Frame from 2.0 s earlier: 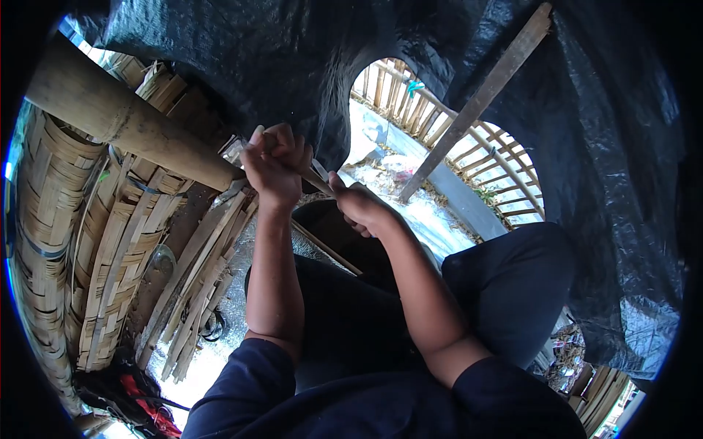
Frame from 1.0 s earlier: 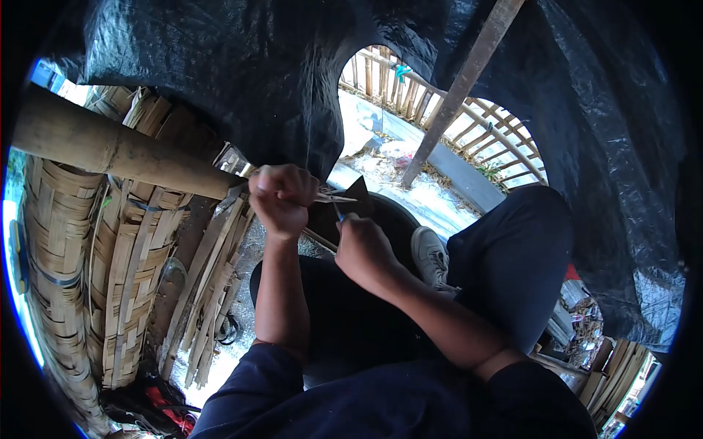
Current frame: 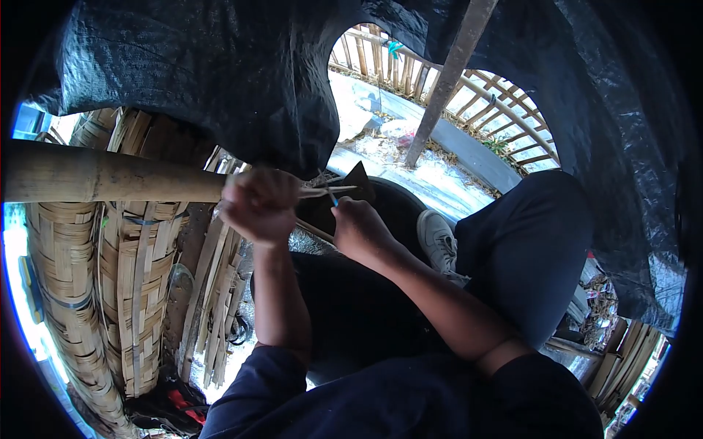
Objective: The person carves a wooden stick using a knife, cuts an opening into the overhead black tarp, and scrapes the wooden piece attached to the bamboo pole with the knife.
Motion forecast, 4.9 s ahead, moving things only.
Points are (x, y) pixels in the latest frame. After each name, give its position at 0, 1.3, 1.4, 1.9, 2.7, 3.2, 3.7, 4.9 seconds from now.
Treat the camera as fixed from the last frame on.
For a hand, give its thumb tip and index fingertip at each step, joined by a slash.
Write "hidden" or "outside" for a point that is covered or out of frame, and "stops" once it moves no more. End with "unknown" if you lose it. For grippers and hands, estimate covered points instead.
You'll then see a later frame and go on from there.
thin pointed wooden stick: (304, 193) (301, 195) (291, 191) (304, 200) (317, 202) (309, 200) (289, 195) (262, 190)
left hand: (214, 188)/(257, 203) (219, 185)/(258, 203) (214, 183)/(253, 202) (213, 209)/(261, 210) (225, 208)/(276, 207) (223, 188)/(268, 209) (214, 180)/(253, 201) (178, 178)/(206, 195)
right hand: (334, 213)/(342, 221) (335, 206)/(343, 210) (332, 214)/(340, 218) (340, 211)/(349, 212) (343, 202)/(350, 204) (338, 201)/(344, 202) (346, 207)/(356, 211) (328, 203)/(333, 206)

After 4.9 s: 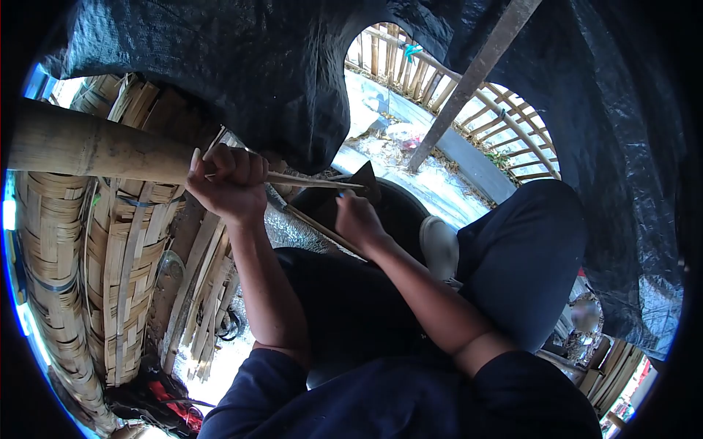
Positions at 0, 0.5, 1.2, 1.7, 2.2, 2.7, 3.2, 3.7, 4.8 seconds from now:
thin pointed wooden stick: (286, 180) (296, 182) (293, 183) (307, 190) (308, 188) (306, 187) (292, 184) (292, 181) (278, 177)
small blue-handled knife: (339, 194) (342, 186) (316, 188) (329, 188) (333, 197) (337, 203) (332, 196) (317, 188) (325, 186)
left hand: (190, 157)/(220, 179) (206, 156)/(239, 181) (198, 157)/(232, 180) (218, 162)/(255, 188) (221, 159)/(257, 186) (211, 163)/(252, 185) (200, 162)/(231, 184) (200, 156)/(231, 182) (184, 157)/(210, 174)
right hand: (341, 201)/(345, 204) (341, 189)/(345, 194) (318, 198)/(328, 204) (329, 200)/(336, 205) (349, 229)/(347, 221) (348, 225)/(350, 218) (330, 205)/(338, 208) (319, 201)/(324, 208) (328, 190)/(333, 199)

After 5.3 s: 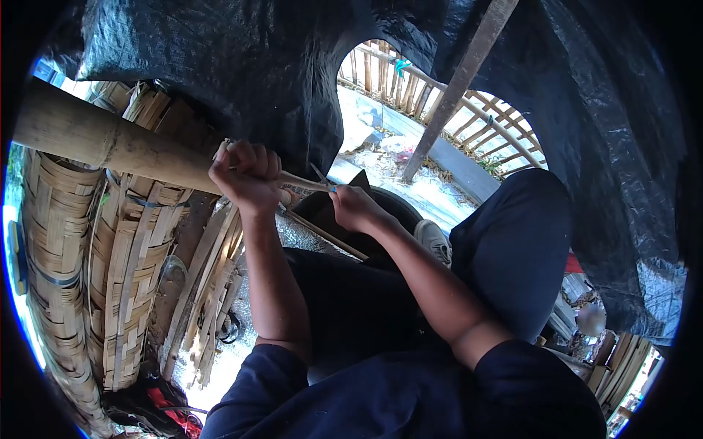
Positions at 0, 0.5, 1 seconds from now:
left hand: (216, 149)/(241, 172) (234, 141)/(261, 171) (232, 149)/(260, 177)
right hand: (333, 190)/(339, 198) (348, 206)/(349, 207) (353, 209)/(351, 208)

